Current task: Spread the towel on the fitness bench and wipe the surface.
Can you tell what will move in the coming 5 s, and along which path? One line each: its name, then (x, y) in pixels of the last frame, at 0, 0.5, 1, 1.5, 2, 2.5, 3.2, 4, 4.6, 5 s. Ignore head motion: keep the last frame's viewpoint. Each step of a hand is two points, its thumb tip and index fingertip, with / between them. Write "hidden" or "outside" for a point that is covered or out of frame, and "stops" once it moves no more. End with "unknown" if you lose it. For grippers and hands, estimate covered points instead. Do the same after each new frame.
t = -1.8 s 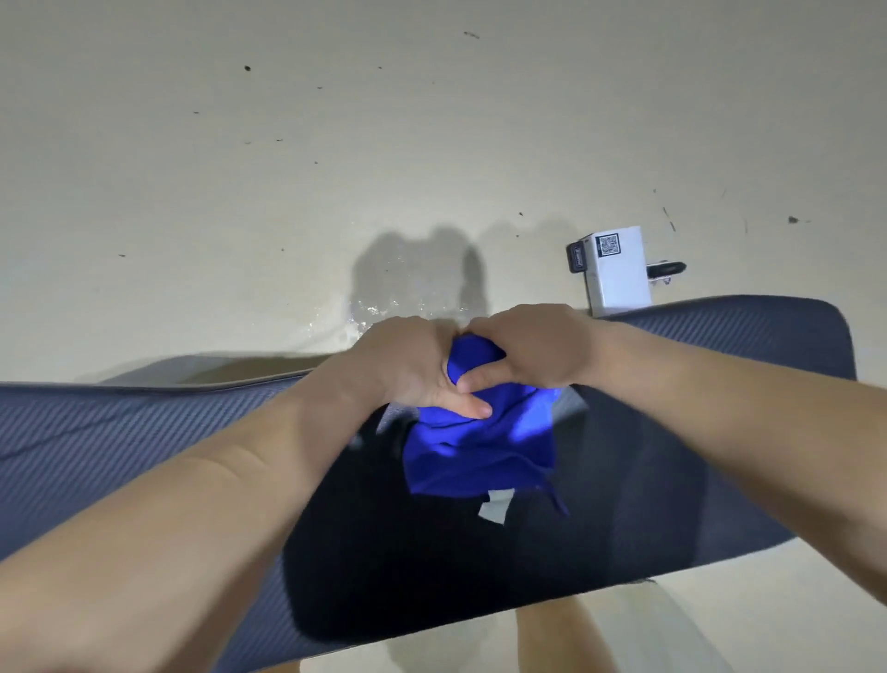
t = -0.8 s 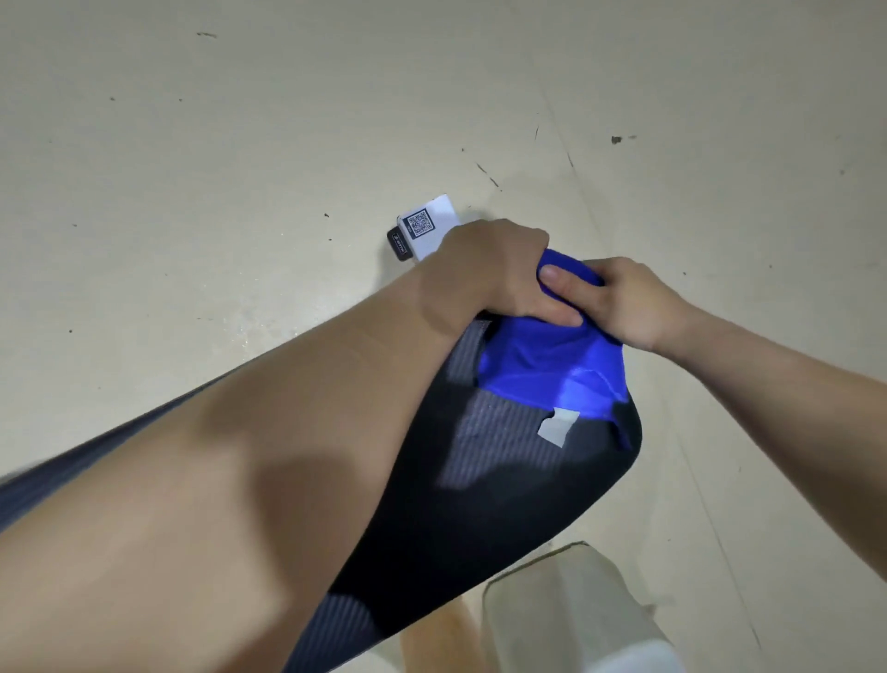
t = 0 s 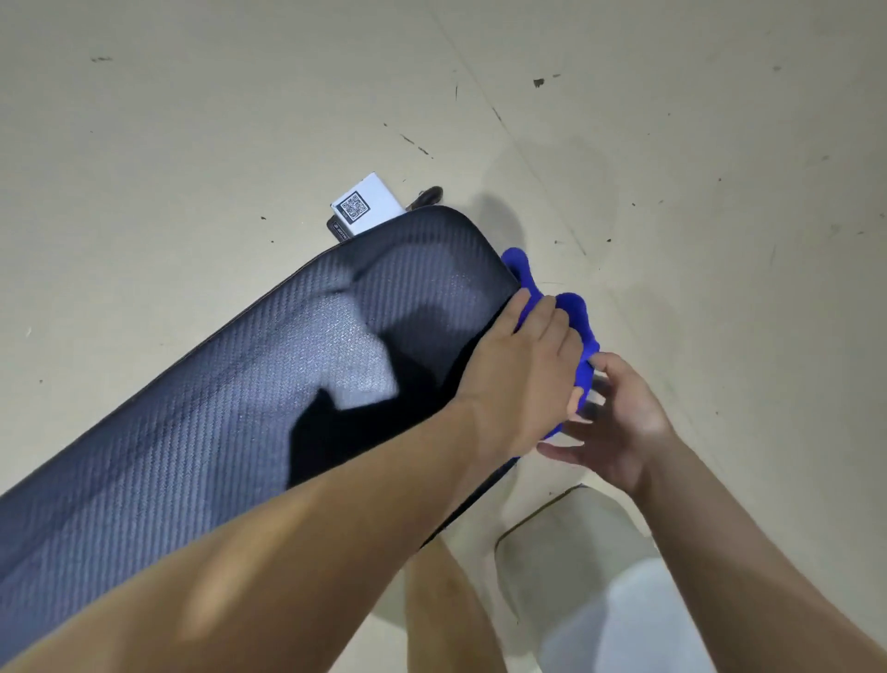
blue microfiber towel: (565, 319) (588, 360) (536, 323) (437, 461) (260, 605) (225, 631) (91, 652) (5, 552) (207, 422) (400, 322)
left hand: (574, 376)/(556, 327) (548, 375)/(537, 363) (550, 387)/(577, 328) (407, 556)/(440, 486) outside/(233, 632) outside/(242, 622) (22, 612)/(61, 541) outside/(2, 492) (172, 388)/(183, 355) (351, 287)/(348, 239)
right hand: (572, 367)/(554, 374) (616, 355)/(615, 360) (583, 344)/(534, 335) (441, 498)/(443, 462) (266, 626)/(286, 617) (263, 640)/(250, 610) outside outside (185, 441)/(201, 385) (466, 382)/(418, 324)

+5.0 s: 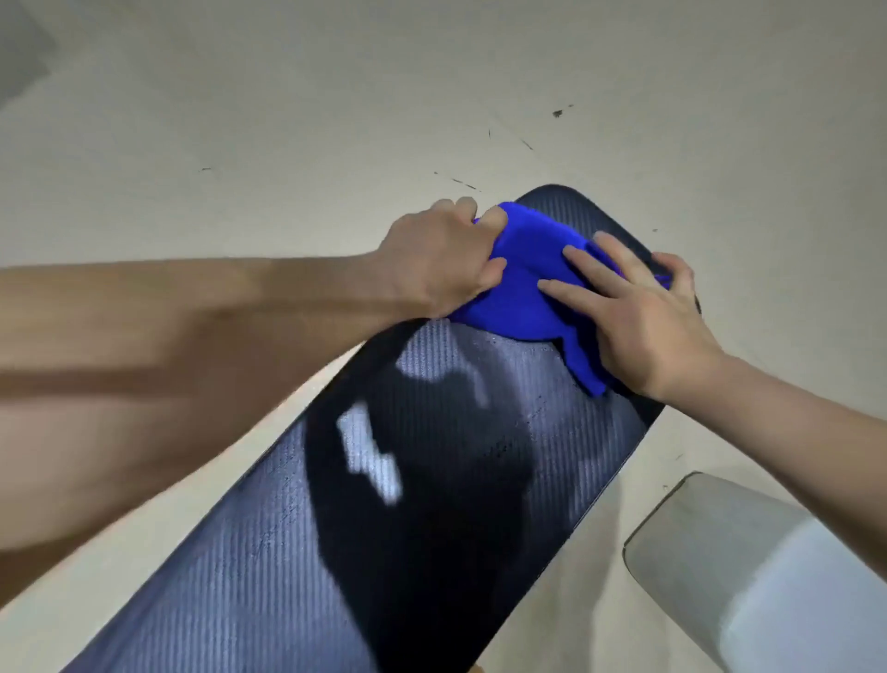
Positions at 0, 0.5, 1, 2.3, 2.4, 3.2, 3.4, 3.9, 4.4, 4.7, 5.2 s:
blue microfiber towel: (541, 280) (512, 321) (401, 472) outside outside (405, 594) (406, 600) outside outside outside outside
left hand: (501, 252)/(485, 220) (372, 364)/(408, 312) (275, 472)/(326, 437) outside outside (364, 601)/(401, 566) (378, 660)/(417, 596) outside outside outside outside
right hand: (609, 324)/(552, 283) (509, 378)/(491, 331) (415, 516)/(409, 452) outside outside (481, 612)/(513, 580) (464, 621)/(521, 561) outside outside outside outside

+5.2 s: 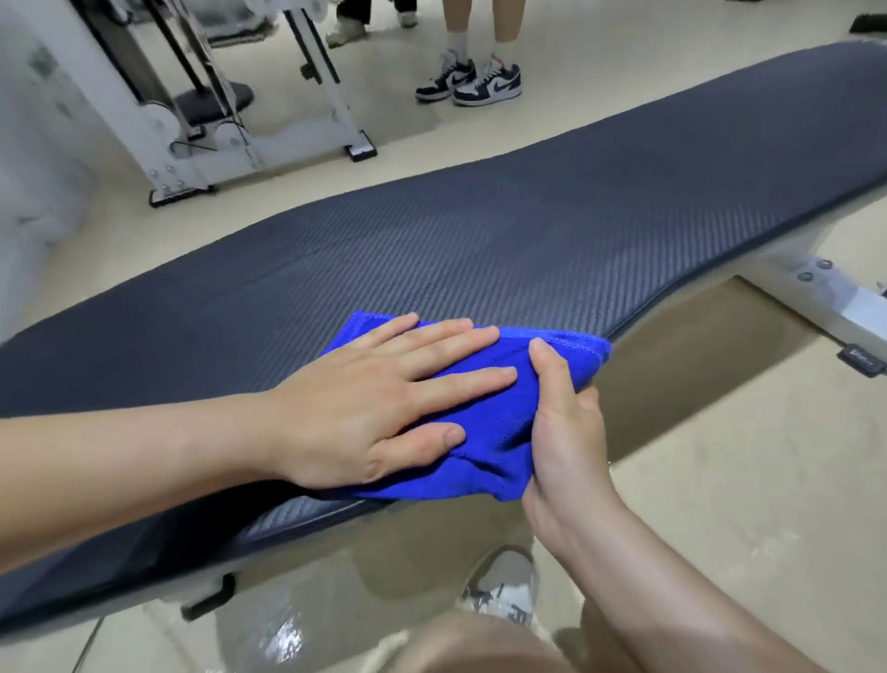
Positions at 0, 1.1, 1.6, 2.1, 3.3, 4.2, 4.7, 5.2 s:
blue microfiber towel: (468, 407) (218, 550) (62, 581) (17, 547) (32, 348) (12, 503) (211, 479) (435, 392)
left hand: (460, 429)/(512, 364) (114, 612)/(117, 505) outside outside/(14, 506) outside/(42, 377) outside (250, 541)/(238, 445) (462, 506)/(550, 418)
right hand: (531, 345)/(525, 355) (329, 533)/(294, 515) (111, 639)/(150, 498) outside outside outside (261, 564)/(274, 538) (452, 499)/(455, 520)

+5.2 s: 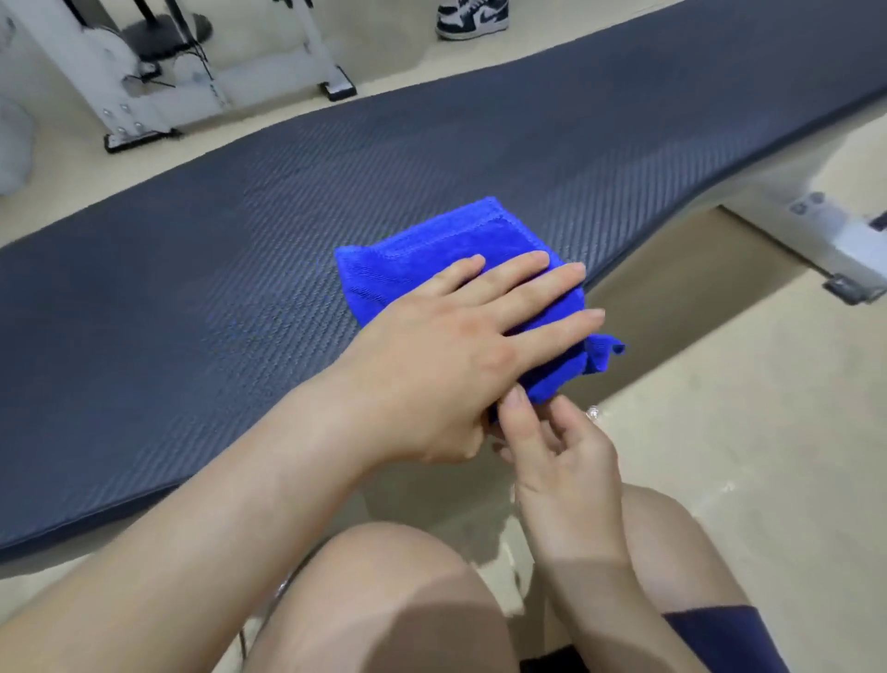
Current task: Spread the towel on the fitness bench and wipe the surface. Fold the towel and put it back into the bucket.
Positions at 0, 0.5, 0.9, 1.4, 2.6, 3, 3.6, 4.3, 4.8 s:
blue microfiber towel: (468, 291) (486, 271) (556, 209) (667, 133) outside outside outside (832, 7) outside
left hand: (499, 407)/(590, 312) (515, 368)/(501, 235) (582, 256)/(567, 169) (699, 163)/(676, 90) outside outside outside outside outside
right hand: (497, 391)/(491, 423) (507, 288)/(467, 294) (591, 212)/(544, 253) (704, 124)/(648, 173) outside outside outside outside outside

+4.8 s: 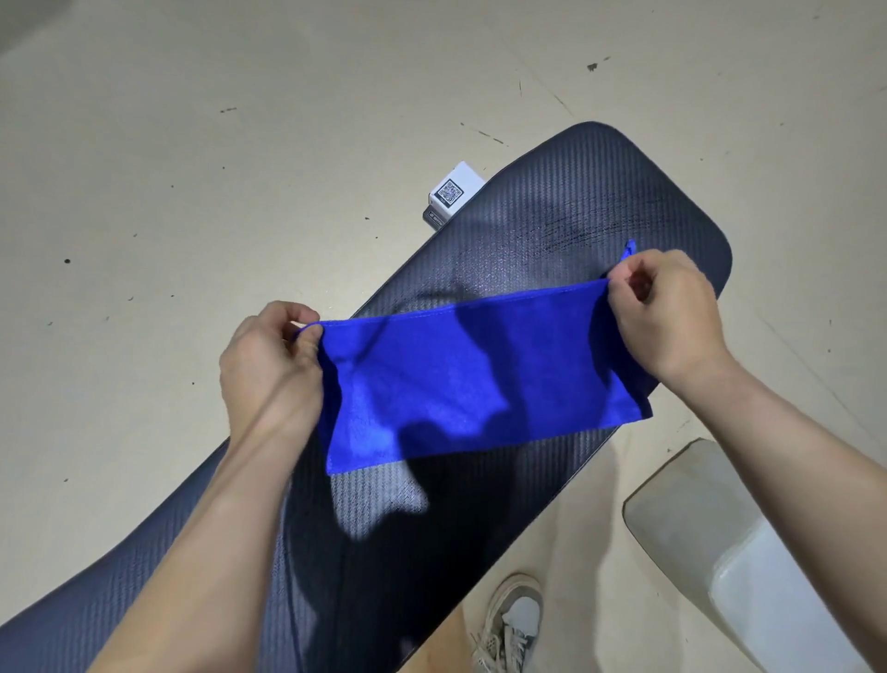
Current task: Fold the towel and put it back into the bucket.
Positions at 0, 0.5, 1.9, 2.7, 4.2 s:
blue microfiber towel: (475, 372) (477, 376) (532, 370) (838, 491) (828, 585)
left hand: (309, 324)/(316, 319) (327, 345)/(321, 348) (501, 364)/(535, 311) (745, 466)/(733, 453) (776, 593)/(766, 572)
right hand: (620, 274)/(611, 285) (591, 310)/(610, 310) (536, 366)/(538, 357) outside (827, 657)/(811, 632)

